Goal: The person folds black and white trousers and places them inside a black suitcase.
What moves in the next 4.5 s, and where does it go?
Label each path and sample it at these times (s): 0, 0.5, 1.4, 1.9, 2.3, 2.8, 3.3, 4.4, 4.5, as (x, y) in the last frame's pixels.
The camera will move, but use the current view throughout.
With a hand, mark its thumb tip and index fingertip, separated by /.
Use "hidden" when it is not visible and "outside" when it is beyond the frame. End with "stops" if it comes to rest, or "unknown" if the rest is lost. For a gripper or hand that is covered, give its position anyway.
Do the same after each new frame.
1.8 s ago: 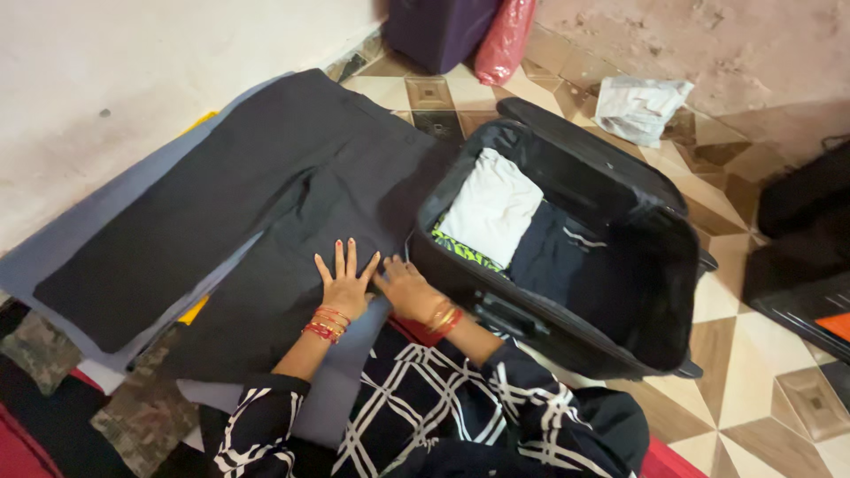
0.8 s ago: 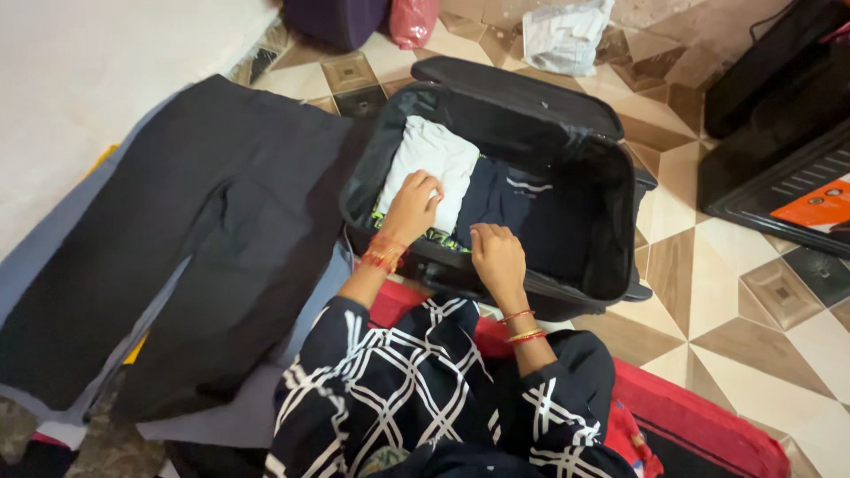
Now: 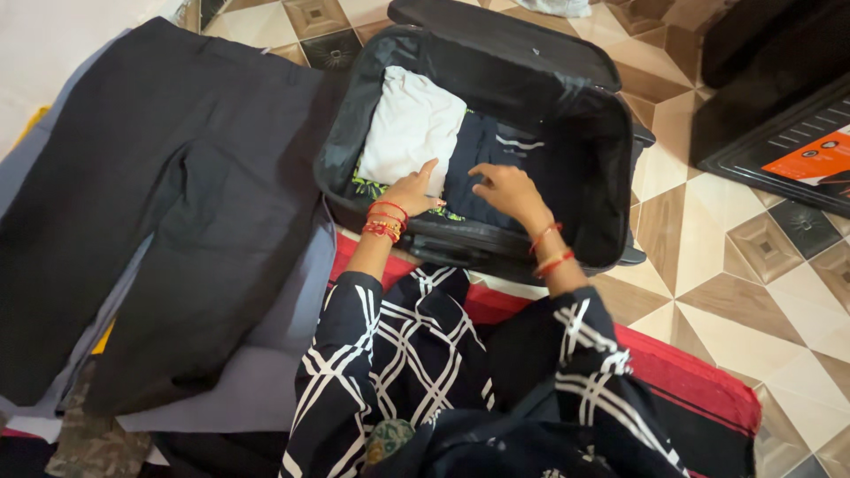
folded dark navy trousers: (494, 159) (494, 159) (512, 175) (503, 174) (493, 159) (440, 166) (440, 174) (447, 207) (451, 201)
left hand: (442, 206)/(434, 158) (439, 206)/(435, 165) (439, 208)/(436, 166) (440, 207)/(434, 174) (439, 207)/(431, 175) (375, 134)/(354, 142) (391, 173)/(377, 155) (411, 202)/(443, 199) (410, 189)/(440, 176)
right hand: (476, 192)/(474, 175) (456, 216)/(444, 193) (517, 168)/(529, 154) (491, 160)/(493, 150) (516, 134)/(514, 132) (463, 212)/(427, 198) (448, 229)/(418, 206) (484, 192)/(462, 175) (489, 186)/(478, 161)

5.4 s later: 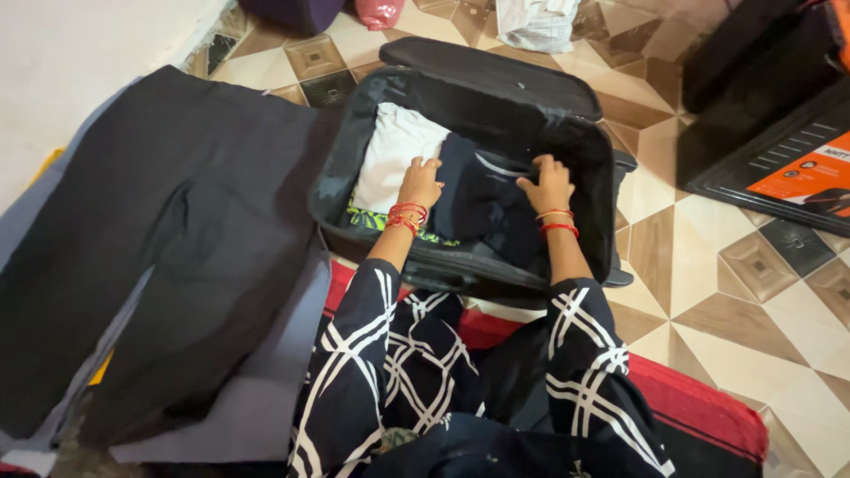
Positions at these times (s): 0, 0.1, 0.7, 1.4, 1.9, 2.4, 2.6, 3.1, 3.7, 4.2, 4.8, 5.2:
white trousers: (398, 151) (398, 151) (394, 170) (399, 168) (411, 190) (414, 182) (419, 182) (430, 175) (444, 185) stops
folded dark navy trousers: (485, 197) (476, 195) (466, 206) (476, 224) (476, 224) (476, 224) (476, 224) (476, 224) hidden hidden hidden hidden
left hand: (441, 184)/(440, 163) (437, 196)/(427, 179) (396, 188)/(362, 175) (413, 180)/(420, 164) (438, 224)/(452, 227) (444, 214)/(449, 216) (430, 176)/(434, 173) (418, 198)/(418, 188) (427, 216)/(424, 208) (427, 214)/(422, 201) stops
right hand: (520, 184)/(537, 164) (502, 196)/(513, 180) (488, 222)/(492, 208) (487, 218)/(489, 206) (473, 221)/(478, 186) (467, 230)/(458, 192) (470, 221)/(462, 186) (477, 177)/(486, 148) (513, 202)/(513, 184) (487, 205)/(469, 180) (460, 204)/(475, 196) (508, 189)/(509, 184)

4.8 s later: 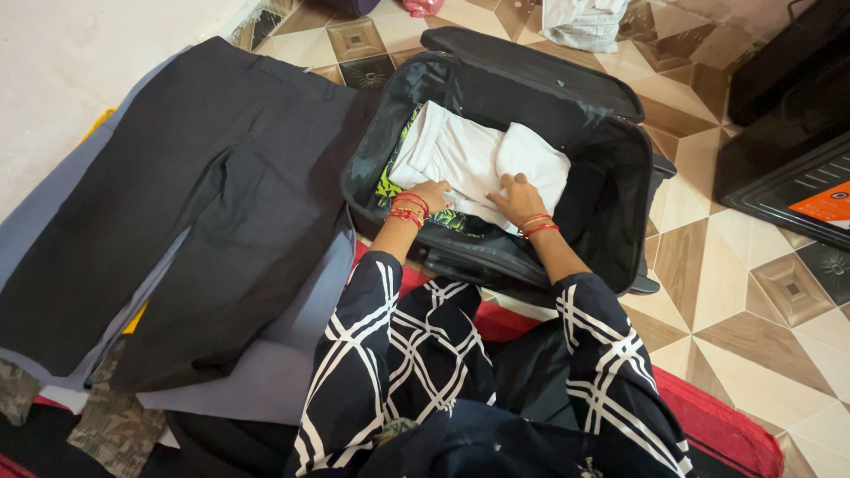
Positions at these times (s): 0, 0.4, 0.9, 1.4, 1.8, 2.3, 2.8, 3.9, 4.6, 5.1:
white trousers: (481, 165) (481, 168) (497, 177) (496, 175) (497, 171) (498, 169) (498, 170) (494, 167) (497, 169) (505, 168)
left hand: (451, 204)/(447, 188) (450, 204)/(448, 188) (449, 205)/(445, 193) (443, 204)/(436, 188) (445, 204)/(435, 190) (444, 218)/(455, 203) (450, 219)/(459, 193) outside/(604, 469) outside/(557, 463) (554, 196)/(536, 173)
right hand: (488, 195)/(504, 188) (539, 184)/(540, 178) (588, 198)/(607, 190) (518, 193)/(518, 182) (483, 214)/(481, 191) (485, 213)/(474, 193) (479, 210)/(476, 195) (484, 207)/(484, 195) stops

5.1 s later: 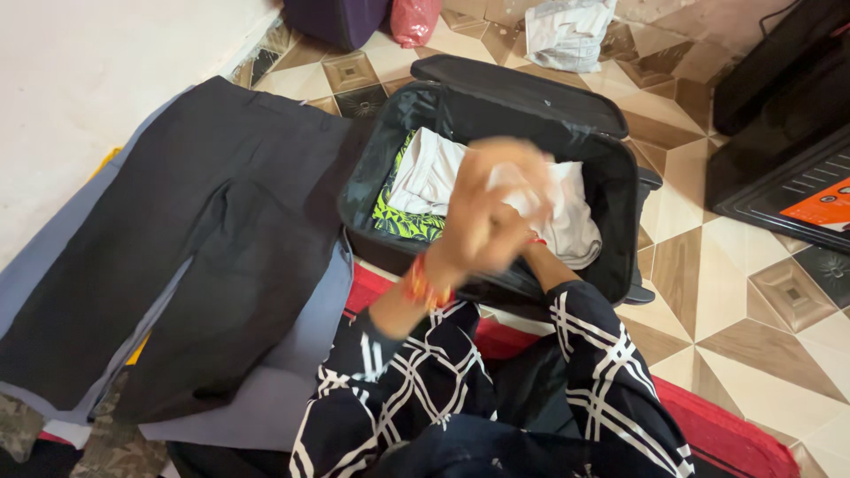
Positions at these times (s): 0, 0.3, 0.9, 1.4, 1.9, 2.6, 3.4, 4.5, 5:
white trousers: (499, 190) (500, 192) (500, 187) (503, 195) (503, 197) (483, 179) (423, 181) (437, 171) (403, 167)
left hand: (539, 212)/(520, 191) (471, 221)/(485, 178) (459, 223)/(462, 188) (435, 187)/(439, 170) (437, 190)/(443, 163) (431, 167)/(420, 112) (364, 164)/(347, 118) (384, 120)/(342, 70) (310, 186)/(285, 173)
right hand: (483, 225)/(481, 214) (489, 224)/(487, 219) (488, 210)/(487, 202) (477, 223)/(475, 216) (478, 224)/(475, 217) (469, 217)/(469, 213) (477, 238)/(456, 209) (563, 162)/(576, 153) (563, 188)/(553, 190)

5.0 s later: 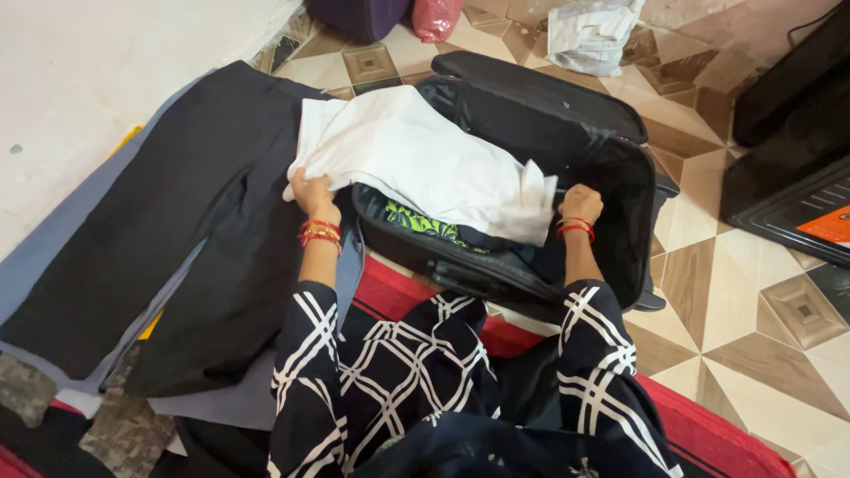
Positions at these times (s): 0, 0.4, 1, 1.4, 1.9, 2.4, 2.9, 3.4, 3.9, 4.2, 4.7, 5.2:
white trousers: (418, 159) (417, 163) (421, 159) (424, 159) (422, 165) (420, 163) (419, 164) (417, 163) (417, 163) (422, 170) (418, 187) (425, 190)
left hand: (325, 173)/(300, 160) (363, 168)/(347, 137) (400, 205)/(401, 205) (403, 209)/(404, 199) (390, 198)/(387, 195) (394, 208)/(389, 202) (398, 212)/(394, 205) (397, 205)/(399, 194) (396, 203)/(403, 190) (395, 199)/(400, 202) (397, 189)/(395, 198) (396, 187)/(395, 197)
right hand: (579, 190)/(568, 191) (529, 204)/(536, 198) (537, 216)/(542, 190) (560, 207)/(575, 193) (548, 203)/(554, 188) (498, 200)/(491, 189) (498, 213)/(509, 204) (537, 207)/(550, 212) (523, 202)/(542, 191) (581, 191)/(581, 189) (533, 232)/(538, 229) (566, 204)/(569, 198)

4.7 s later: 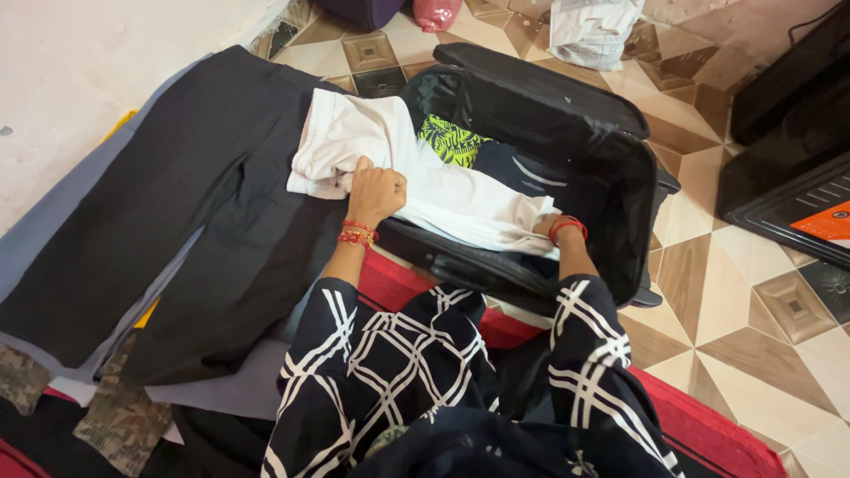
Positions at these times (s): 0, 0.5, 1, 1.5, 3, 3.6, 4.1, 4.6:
white trousers: (420, 179) (427, 182) (429, 180) (406, 191) (450, 169) (447, 176) (446, 171) (433, 165)
left hand: (399, 182)/(396, 190) (398, 179)/(397, 190) (379, 168)/(381, 178) (336, 205)/(342, 206) (398, 124)/(384, 82) (361, 135)/(381, 98) (364, 130)/(375, 116) (302, 133)/(309, 121)
right hand: (534, 226)/(539, 223) (569, 198)/(572, 193) (605, 209)/(599, 203) (563, 251)/(559, 248) (601, 216)/(621, 190) (505, 260)/(488, 245) (493, 255)/(498, 256) (574, 220)/(573, 213)

